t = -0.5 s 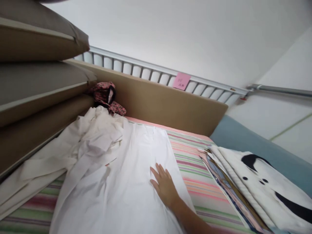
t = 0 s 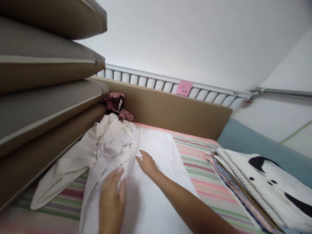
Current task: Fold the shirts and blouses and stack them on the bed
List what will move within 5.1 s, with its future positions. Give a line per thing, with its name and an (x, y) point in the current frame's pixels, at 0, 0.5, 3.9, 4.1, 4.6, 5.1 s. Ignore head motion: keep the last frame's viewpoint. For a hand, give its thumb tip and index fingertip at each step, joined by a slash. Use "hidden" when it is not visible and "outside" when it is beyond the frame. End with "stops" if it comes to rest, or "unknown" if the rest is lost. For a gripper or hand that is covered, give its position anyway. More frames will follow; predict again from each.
white long-sleeved shirt: (141, 182) (134, 179) (157, 183) (160, 191) (187, 231) outside
left hand: (126, 185)/(126, 174) (90, 186)/(91, 190) (197, 230)/outside (164, 207)/(167, 211) outside outside
right hand: (138, 156)/(141, 150) (135, 147)/(135, 144) (127, 159)/(122, 153) (130, 155)/(128, 155) (219, 166)/(212, 164) (308, 190)/(294, 185)

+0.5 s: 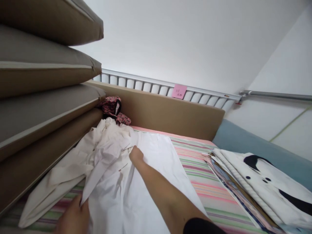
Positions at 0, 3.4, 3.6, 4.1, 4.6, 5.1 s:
white long-sleeved shirt: (134, 185) (158, 187) (161, 196) outside outside outside
left hand: (88, 196)/(89, 200) outside (166, 213)/(170, 217) outside outside outside
right hand: (134, 151)/(133, 148) (126, 164)/(121, 159) (128, 160)/(127, 160) (218, 167)/(211, 164) (301, 185)/(287, 181) outside

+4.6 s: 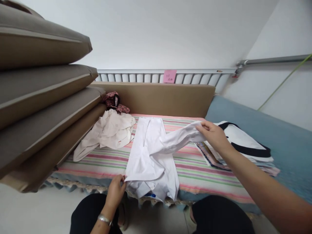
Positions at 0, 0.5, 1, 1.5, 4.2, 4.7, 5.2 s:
white long-sleeved shirt: (153, 158) (153, 160) (154, 160) (154, 158) (151, 147) (151, 153) (151, 156)
left hand: (126, 181)/(124, 184) (124, 189)/(123, 185) (125, 190)/(125, 186) (124, 193)/(126, 187) unknown
right hand: (197, 127)/(196, 127) (211, 123)/(211, 123) (220, 111)/(220, 112) (209, 95)/(211, 95) (150, 124)/(150, 125) unknown

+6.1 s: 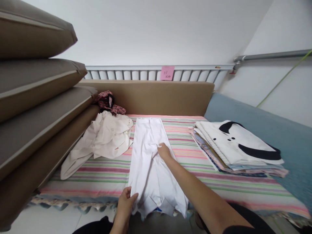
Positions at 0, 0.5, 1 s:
white long-sleeved shirt: (153, 166) (152, 167) (149, 160)
left hand: (139, 192)/(134, 188) (131, 193)/(129, 192) unknown
right hand: (154, 147)/(154, 144) (155, 157)/(154, 149) (158, 156)/(155, 149)

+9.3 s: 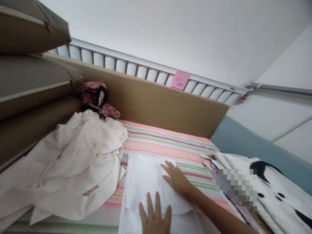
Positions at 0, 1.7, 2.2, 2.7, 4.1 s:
white long-sleeved shirt: (154, 195) outside hidden hidden outside
right hand: (163, 173)/(161, 163) outside unknown

